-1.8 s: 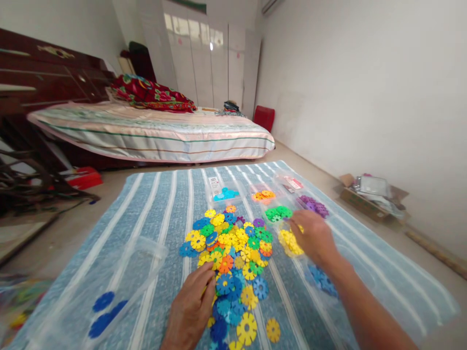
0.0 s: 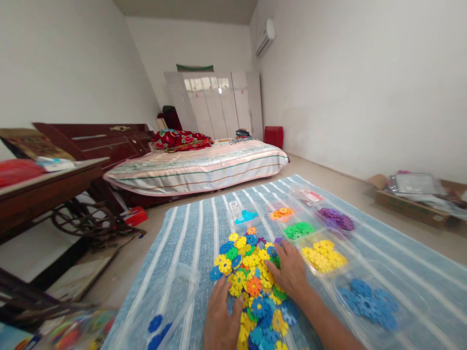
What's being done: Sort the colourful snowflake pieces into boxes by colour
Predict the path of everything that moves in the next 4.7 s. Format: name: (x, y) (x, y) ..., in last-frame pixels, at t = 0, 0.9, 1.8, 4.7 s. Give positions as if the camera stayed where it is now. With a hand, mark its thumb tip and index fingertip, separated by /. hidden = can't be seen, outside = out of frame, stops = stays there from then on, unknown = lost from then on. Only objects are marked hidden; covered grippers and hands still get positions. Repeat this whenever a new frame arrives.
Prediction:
purple snowflake piece: hidden (261, 259) (262, 265) (273, 258)
left hand: (236, 297)/(232, 283) (238, 263)/(230, 257) (248, 245)/(241, 243) unknown
right hand: (270, 260)/(273, 246) (262, 265)/(264, 251) (262, 266)/(264, 255) (261, 258)/(268, 254)

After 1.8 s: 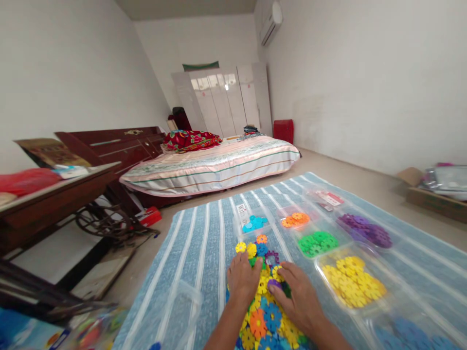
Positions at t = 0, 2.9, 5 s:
pile of mixed snowflake pieces: (261, 299) (267, 311) (271, 327)
purple snowflake piece: (274, 285) (290, 283) (286, 297)
right hand: (274, 287)/(276, 273) (273, 278)/(282, 272) (288, 297)/(286, 285)

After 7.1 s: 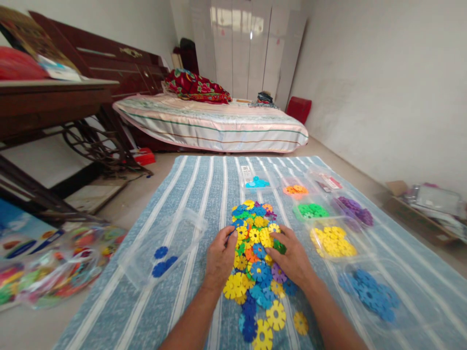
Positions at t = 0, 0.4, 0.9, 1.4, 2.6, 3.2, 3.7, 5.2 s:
purple snowflake piece: (279, 273) (279, 273) (279, 273) (279, 273) (279, 273) (279, 273) (282, 293) (282, 293)
yellow snowflake piece: hidden (277, 236) (291, 227) hidden hidden hidden hidden hidden
right hand: (268, 248)/(269, 235) (276, 238)/(269, 237) (300, 229)/(296, 229) (283, 245)/(278, 241) (315, 230)/(314, 225) (285, 259)/(282, 249) (288, 256)/(285, 261) (297, 267)/(293, 254)

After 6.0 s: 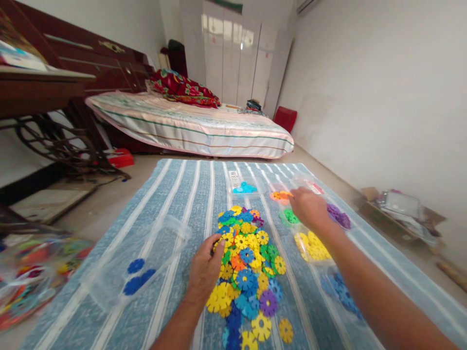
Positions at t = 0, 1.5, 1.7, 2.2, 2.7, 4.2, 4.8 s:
green snowflake piece: hidden hidden hidden (280, 283) (280, 283) (277, 256) (273, 255)
right hand: (293, 201)/(294, 204) (287, 282)/(278, 279) (287, 283)/(280, 283) (287, 276)/(279, 281) (300, 268)/(294, 263) (277, 257)/(278, 259) (276, 258)/(277, 264)

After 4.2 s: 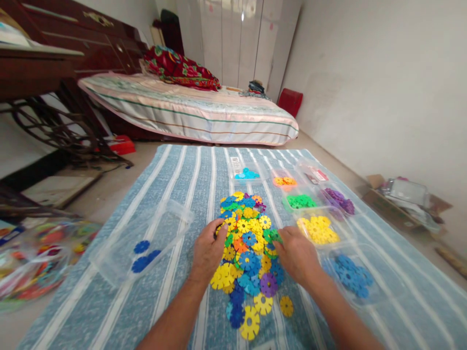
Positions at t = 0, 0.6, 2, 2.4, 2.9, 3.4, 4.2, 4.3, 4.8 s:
light blue snowflake piece: hidden hidden hidden (279, 247) (274, 245) (263, 197) hidden hidden hidden
right hand: (277, 241)/(278, 242) (276, 242)/(276, 247) (269, 244)/(269, 244) (279, 251)/(276, 244) (282, 248)/(278, 254) (270, 195)/(270, 202) (280, 273)/(275, 260) (278, 288)/(275, 269) (274, 288)/(271, 289)

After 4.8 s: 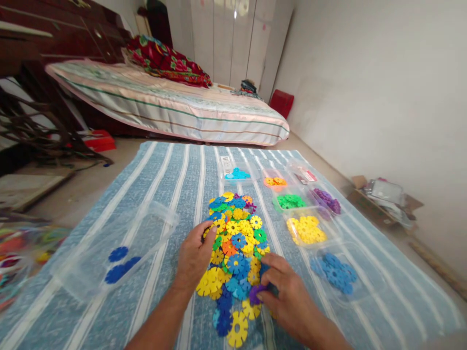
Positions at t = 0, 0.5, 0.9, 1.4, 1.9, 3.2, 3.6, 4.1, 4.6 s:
dark yellow snowflake piece: (276, 311) (276, 311) (276, 311) (278, 310) (307, 238) hidden hidden hidden hidden
yellow snowflake piece: (251, 307) (251, 307) (251, 307) (251, 307) (251, 307) (254, 304) (292, 251) hidden hidden
left hand: (213, 229)/(214, 223) (214, 229)/(214, 223) (216, 229)/(216, 224) (215, 229)/(216, 224) (216, 230)/(217, 225) (217, 232)/(218, 226) (216, 232)/(218, 227) (213, 233)/(216, 227) (229, 304)/(228, 302)
right hand: (263, 292)/(261, 294) (336, 188)/(337, 192) (284, 282)/(278, 282) (280, 310)/(275, 309) (308, 250)/(305, 250) (263, 316)/(255, 310) (301, 257)/(297, 253) (261, 256)/(258, 251) (257, 241)/(256, 236)

